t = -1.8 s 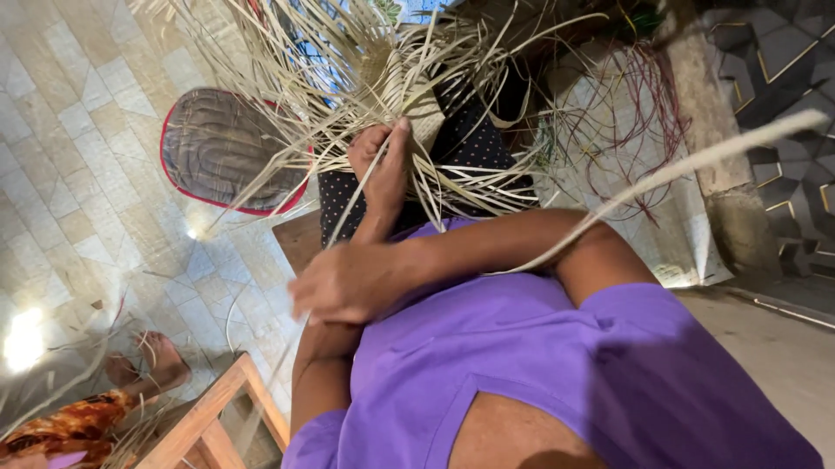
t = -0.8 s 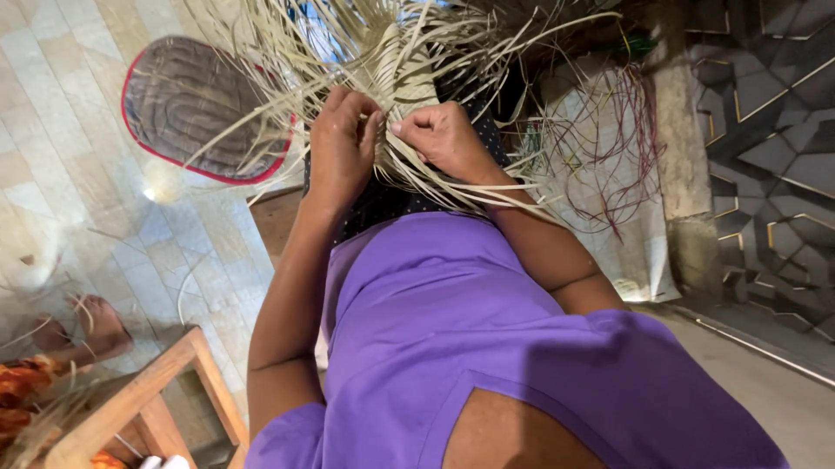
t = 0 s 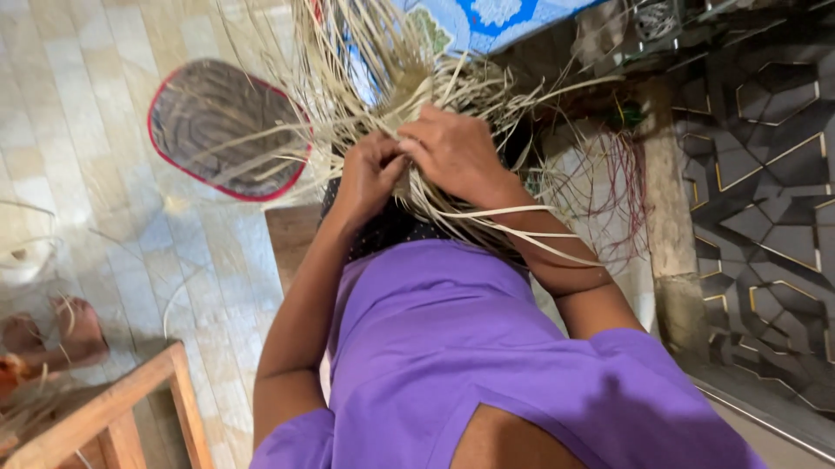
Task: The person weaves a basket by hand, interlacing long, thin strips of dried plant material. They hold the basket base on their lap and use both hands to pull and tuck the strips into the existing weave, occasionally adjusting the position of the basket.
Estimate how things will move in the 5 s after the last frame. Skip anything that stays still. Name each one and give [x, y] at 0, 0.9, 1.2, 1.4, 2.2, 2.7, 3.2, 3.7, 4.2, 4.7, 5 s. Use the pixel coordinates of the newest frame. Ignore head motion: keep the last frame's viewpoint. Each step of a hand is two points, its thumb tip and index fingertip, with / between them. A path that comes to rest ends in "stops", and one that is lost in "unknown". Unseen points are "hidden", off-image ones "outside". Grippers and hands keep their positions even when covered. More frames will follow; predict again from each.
partly woven straw basket: [411, 115] [422, 116] [423, 114] [421, 115] [410, 129] [409, 131] [414, 132] [419, 130] [421, 129] [410, 128] [410, 126]
left hand: [409, 161]/[408, 158] [410, 162]/[411, 163] [406, 150]/[409, 155] [408, 156]/[409, 161] [408, 166]/[405, 174] [406, 158]/[406, 169] [409, 155]/[414, 165] [411, 158]/[410, 171] [420, 159]/[420, 172] [410, 155]/[411, 170] [413, 160]/[412, 170]
right hand: [400, 142]/[404, 139] [418, 187]/[434, 196] [441, 196]/[453, 218] [429, 185]/[424, 177] [392, 142]/[402, 157] [398, 135]/[410, 136] [425, 178]/[428, 186] [445, 178]/[439, 181] [419, 139]/[422, 148] [427, 143]/[430, 136] [404, 122]/[418, 131]

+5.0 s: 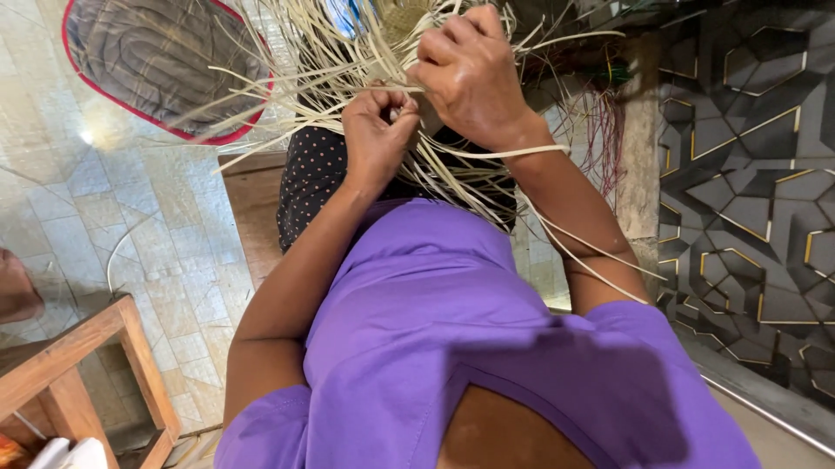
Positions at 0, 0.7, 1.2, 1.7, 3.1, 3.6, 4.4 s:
partly woven straw basket: [410, 63] [417, 70] [421, 62] [421, 78] [414, 78] [412, 74] [415, 70]
left hand: [409, 105]/[408, 117] [410, 90]/[406, 106] [417, 86]/[410, 68] [316, 20]/[319, 22] [415, 100]/[393, 122] [422, 102]/[400, 98] [413, 92]/[391, 97]
right hand: [404, 57]/[420, 69] [534, 219]/[501, 172] [429, 117]/[444, 158] [413, 155]/[421, 165] [557, 167]/[555, 131] [430, 90]/[420, 85] [433, 83]/[415, 71]

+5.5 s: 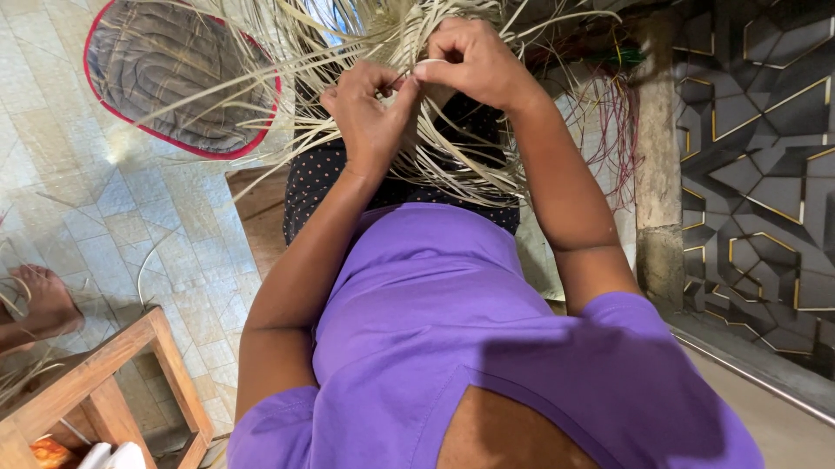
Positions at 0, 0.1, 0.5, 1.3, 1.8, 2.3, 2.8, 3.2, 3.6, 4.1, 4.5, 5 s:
partly woven straw basket: [417, 59] [418, 58] [404, 62] [403, 61] [396, 64] [390, 56] [412, 63] [413, 59] [415, 69] [401, 76] [409, 72] [400, 77]
left hand: [413, 76]/[401, 94] [414, 69]/[406, 96] [403, 86]/[406, 93] [416, 79]/[414, 97] [420, 77]/[411, 101] [408, 57]/[416, 81] [414, 89]/[422, 89] [393, 106]/[369, 104] [415, 81]/[419, 109] [349, 148]/[358, 181] [397, 95]/[391, 112] [379, 109]/[381, 121]
right hand: [418, 69]/[445, 74] [414, 66]/[431, 82] [411, 78]/[408, 92] [581, 35]/[579, 32] [649, 109]/[665, 98] [439, 73]/[419, 53] [410, 78]/[395, 67] [332, 150]/[336, 152] [310, 212]/[299, 212] [437, 59]/[438, 59] [433, 97]/[434, 93] [430, 102]/[431, 102]

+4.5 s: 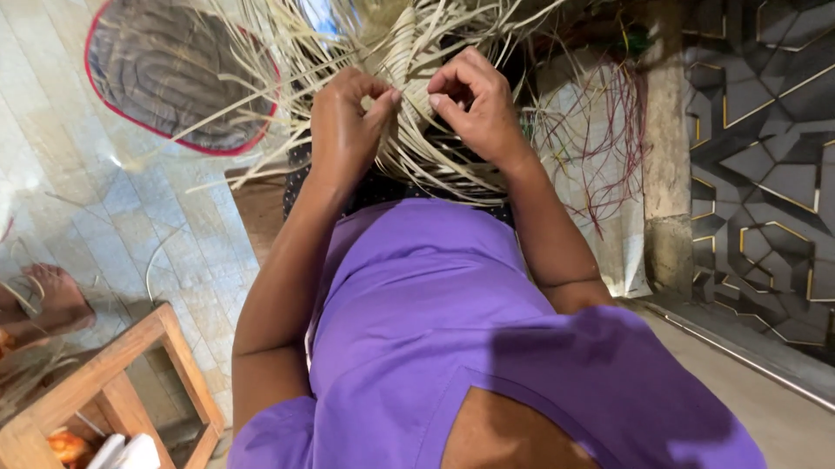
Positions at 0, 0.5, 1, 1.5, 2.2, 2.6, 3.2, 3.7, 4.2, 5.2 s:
partly woven straw basket: [408, 72] [400, 76] [386, 73] [386, 76] [387, 75] [389, 76] [378, 77] [385, 71] [385, 74] [389, 77]
left hand: [396, 95]/[390, 113] [379, 109]/[381, 122] [376, 115]/[380, 133] [375, 120]/[383, 122] [374, 113]/[379, 125] [381, 115]/[385, 125] [381, 113]/[382, 127] [376, 111]/[376, 127] [381, 100]/[383, 123] [384, 105]/[387, 123]
right hand: [434, 96]/[434, 93] [430, 102]/[431, 103] [371, 103]/[369, 91] [384, 132]/[388, 141] [413, 142]/[407, 143] [399, 136]/[403, 145] [347, 86]/[364, 91] [353, 88]/[370, 77] [398, 141]/[415, 147] [383, 63]/[391, 63]

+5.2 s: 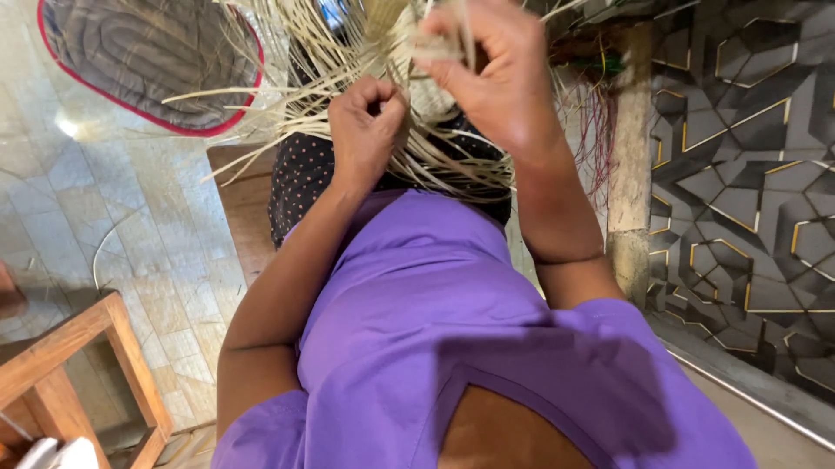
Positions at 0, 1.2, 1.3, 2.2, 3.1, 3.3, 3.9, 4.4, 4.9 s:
partly woven straw basket: [411, 68] [408, 69] [408, 68] [405, 70] [412, 63] [408, 57] [398, 85] [408, 79] [406, 64]
left hand: [397, 96]/[399, 115] [396, 98]/[402, 116] [398, 95]/[403, 114] [398, 88]/[398, 115] [396, 95]/[401, 104] [397, 84]/[406, 71] outside [383, 91]/[366, 107] [419, 101]/[402, 128]
right hand: [414, 52]/[421, 53] [409, 75]/[384, 10] [417, 83]/[392, 38] [405, 92]/[433, 94] [435, 119]/[440, 134] [421, 147]/[447, 158] [417, 172]/[438, 178] [410, 159]/[441, 171] [454, 76]/[427, 98]

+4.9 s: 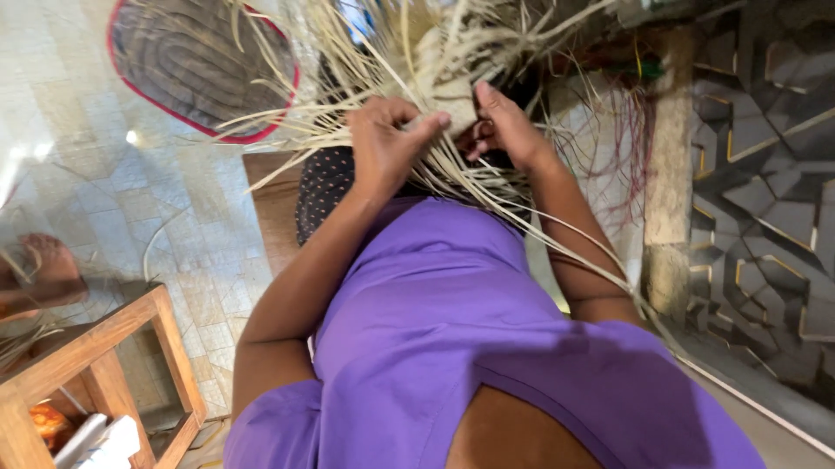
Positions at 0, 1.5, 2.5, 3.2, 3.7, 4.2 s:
partly woven straw basket: [434, 76] [436, 52] [437, 36] [438, 41] [459, 47] [460, 50]
left hand: [445, 111]/[428, 137] [404, 90]/[408, 63] [436, 61]/[426, 52] [428, 68]/[418, 64] [454, 67]/[432, 78] [456, 78]/[446, 108]
right hand: [482, 86]/[456, 108] [502, 87]/[496, 83] [453, 63]/[434, 44] [438, 66]/[430, 57] [332, 152]/[346, 125] [279, 225]/[286, 235]

